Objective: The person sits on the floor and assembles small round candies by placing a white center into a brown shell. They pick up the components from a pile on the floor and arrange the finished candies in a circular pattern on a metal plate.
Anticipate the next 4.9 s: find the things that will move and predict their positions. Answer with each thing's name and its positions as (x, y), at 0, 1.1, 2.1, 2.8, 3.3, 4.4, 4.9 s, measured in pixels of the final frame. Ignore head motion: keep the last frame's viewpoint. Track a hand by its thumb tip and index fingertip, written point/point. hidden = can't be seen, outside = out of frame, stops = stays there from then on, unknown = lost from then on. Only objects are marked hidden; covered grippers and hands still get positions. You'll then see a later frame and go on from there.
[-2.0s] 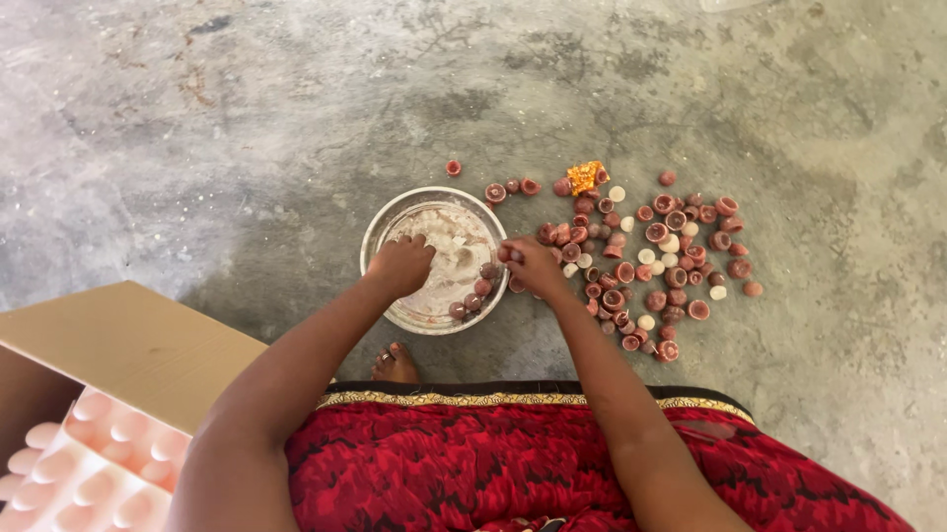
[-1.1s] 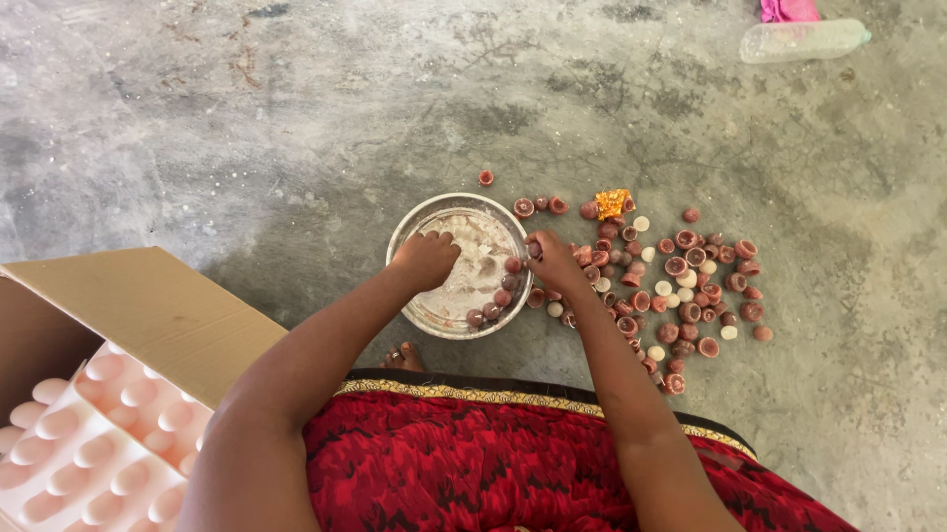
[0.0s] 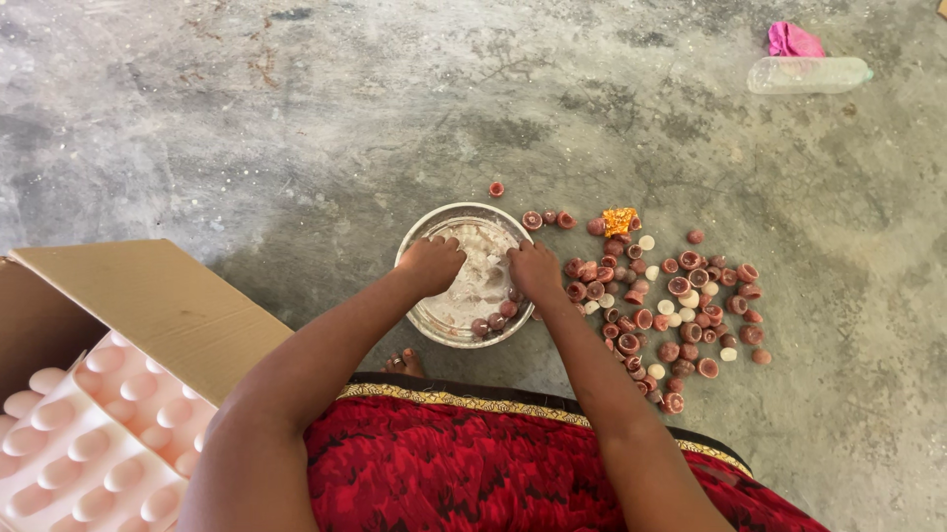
small dark brown candy shell: (549, 217) (549, 217) (549, 217) (549, 217) (549, 217) (559, 231) (539, 236)
left hand: (447, 270)/(451, 264) (454, 279)/(452, 267) stops
right hand: (515, 262)/(511, 258) (607, 297)/(613, 293) (630, 258)/(642, 231) (635, 224)/(645, 201) (614, 247)/(627, 242) (551, 240)/(561, 224) (510, 246)/(514, 235)

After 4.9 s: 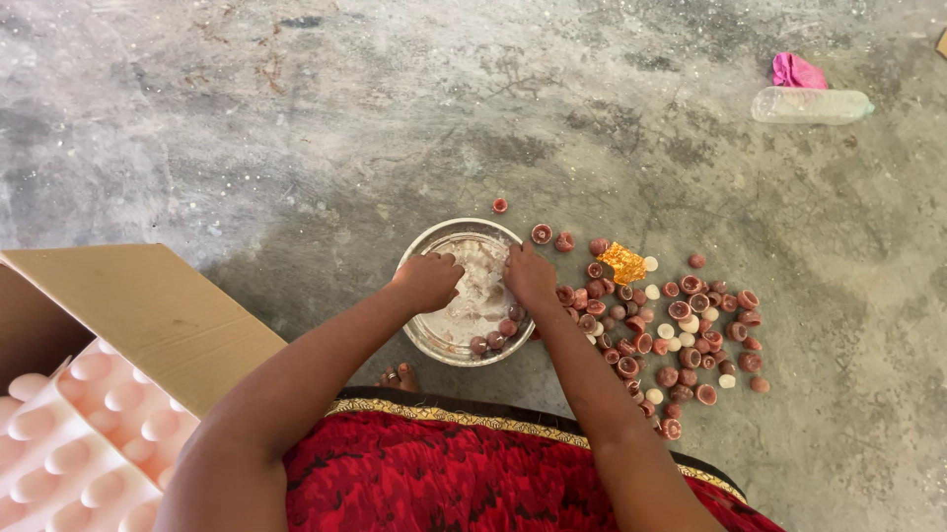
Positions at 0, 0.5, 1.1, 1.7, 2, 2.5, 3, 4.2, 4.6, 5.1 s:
small dark brown candy shell: (543, 255) (522, 260) stops
round brown candy shell: hidden (564, 266) (509, 241) (500, 242) (510, 245) stops
small red candy shell: (500, 205) (500, 205) (500, 205) (500, 205) (500, 205) (500, 205) (500, 205) (500, 205) (511, 209) (521, 215)
right hand: (508, 265)/(513, 254) (558, 249)/(556, 247) (505, 250)/(504, 234) (497, 255)/(504, 242) (542, 238)/(560, 229) (497, 258)/(498, 240) (561, 244)/(561, 232) (546, 229)/(544, 220) (509, 210)/(505, 202) (516, 219)/(518, 203)

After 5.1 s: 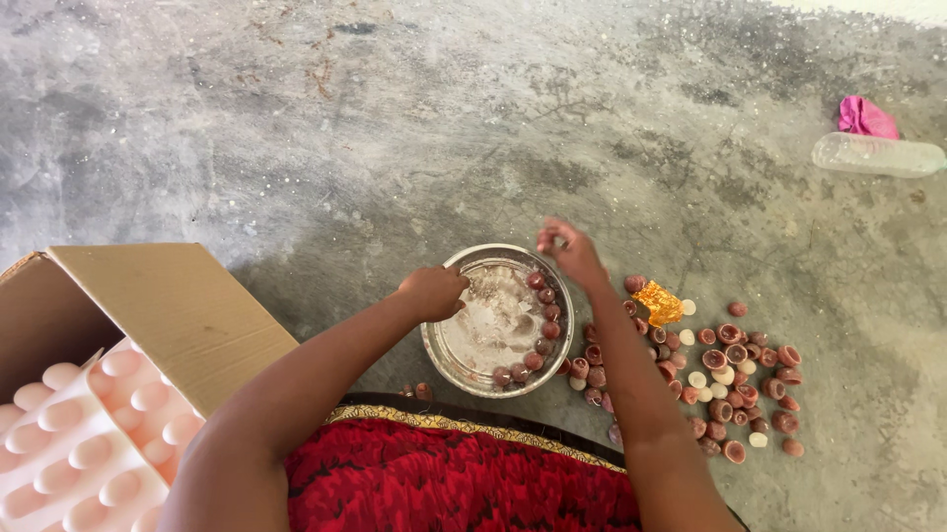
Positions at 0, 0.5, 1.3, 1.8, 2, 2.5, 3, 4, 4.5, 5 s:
small red candy shell: (545, 241) (513, 274) (504, 272) (515, 270) stops
round brown candy shell: hidden hidden hidden hidden (547, 265) (506, 269) stops
right hand: (539, 245)/(542, 229) (511, 283)/(512, 265) (503, 283)/(501, 276) (515, 282)/(515, 269) (536, 268)/(546, 259) (506, 275)/(506, 258) (505, 274)/(504, 252) (517, 289)/(537, 252) (566, 317)/(588, 296) (629, 360)/(639, 356)

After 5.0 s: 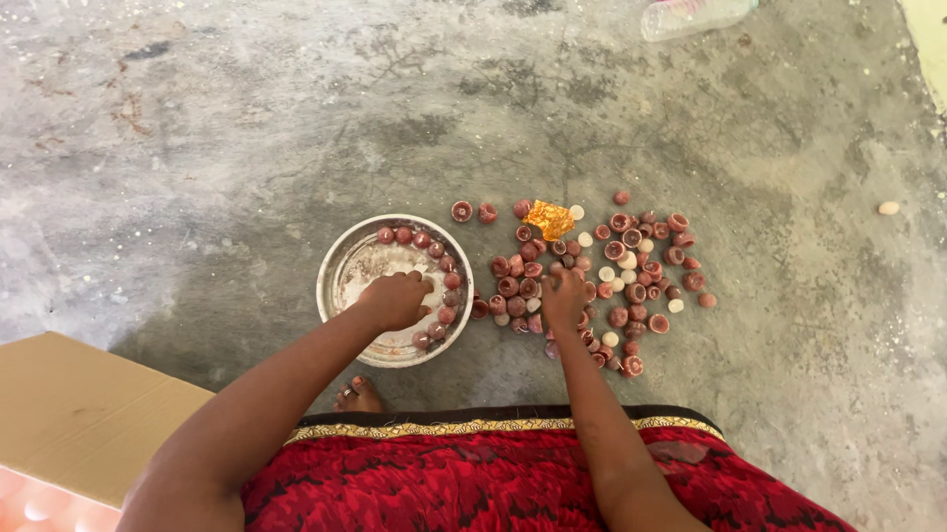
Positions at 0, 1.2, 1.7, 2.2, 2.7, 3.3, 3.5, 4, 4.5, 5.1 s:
left hand: (424, 312)/(427, 292) (435, 324)/(439, 303) (454, 317)/(457, 299) (483, 321)/(481, 303) (474, 320)/(480, 296) (471, 317)/(466, 299) stops
right hand: (545, 278)/(553, 272) (486, 375)/(489, 369) (573, 327)/(576, 320) (622, 407)/(633, 417) (579, 312)/(603, 296) (634, 332)/(639, 333) (619, 331)/(630, 327) (589, 315)/(598, 308) (649, 298)/(644, 309) (658, 268)/(672, 273)

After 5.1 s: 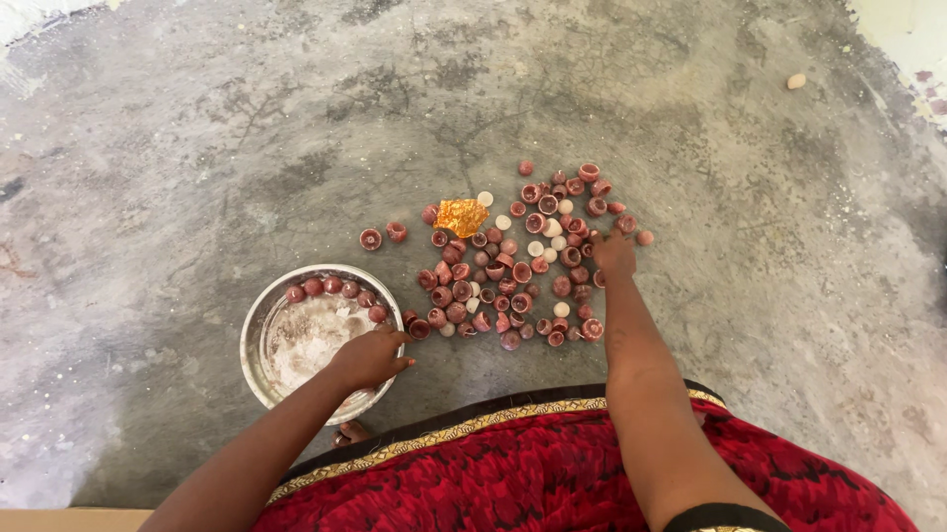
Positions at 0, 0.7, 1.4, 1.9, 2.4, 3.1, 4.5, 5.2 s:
left hand: (410, 365)/(408, 341) (413, 364)/(419, 341) (415, 365)/(416, 344) (415, 369)/(415, 347) (420, 367)/(424, 347) (388, 291)/(421, 321) (428, 338)/(437, 333) (426, 339)/(433, 335)
right hand: (594, 231)/(611, 229) (576, 241)/(591, 236) (555, 249)/(566, 244) (566, 224)/(579, 221) (566, 224)/(575, 220) (402, 322)/(398, 298) (540, 184)/(547, 167) (548, 202)/(556, 190)

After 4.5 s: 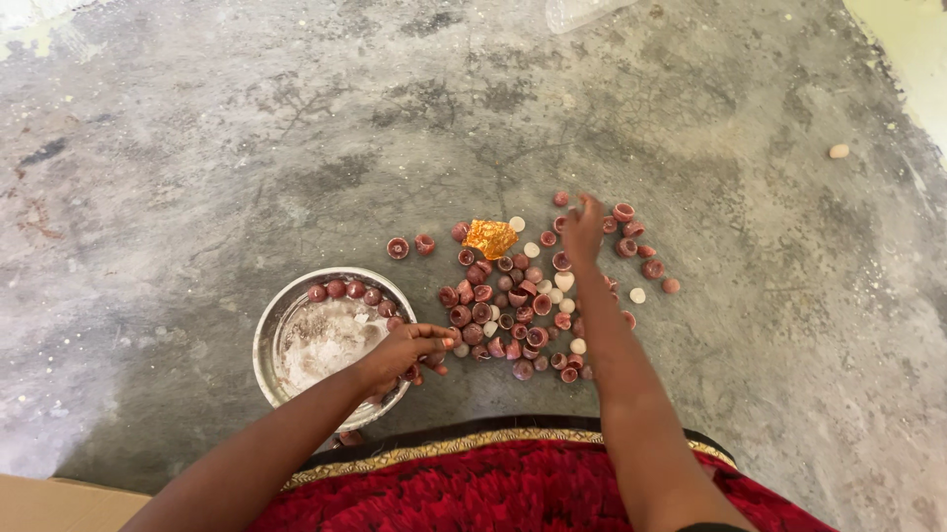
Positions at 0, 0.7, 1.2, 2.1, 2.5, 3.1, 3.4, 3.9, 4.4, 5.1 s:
reddish domed candy shell: (561, 198) (561, 198) (546, 203) (446, 275) hidden hidden hidden hidden hidden hidden
left hand: (446, 342)/(454, 339) (444, 343)/(450, 340) (438, 344)/(442, 338) (351, 322)/(348, 304) (274, 325)/(268, 302) (269, 334)/(267, 306) (274, 331)/(276, 303) (269, 334)/(269, 307) (265, 339)/(262, 307) (260, 344)/(260, 312)
right hand: (573, 207)/(581, 190) (575, 224)/(584, 214) (541, 216)/(542, 210) (463, 258)/(458, 250) (347, 327)/(349, 308) (327, 330)/(322, 316) (323, 334)/(309, 315) (327, 326)/(322, 299) (344, 324)/(324, 306) (342, 349)/(336, 332)

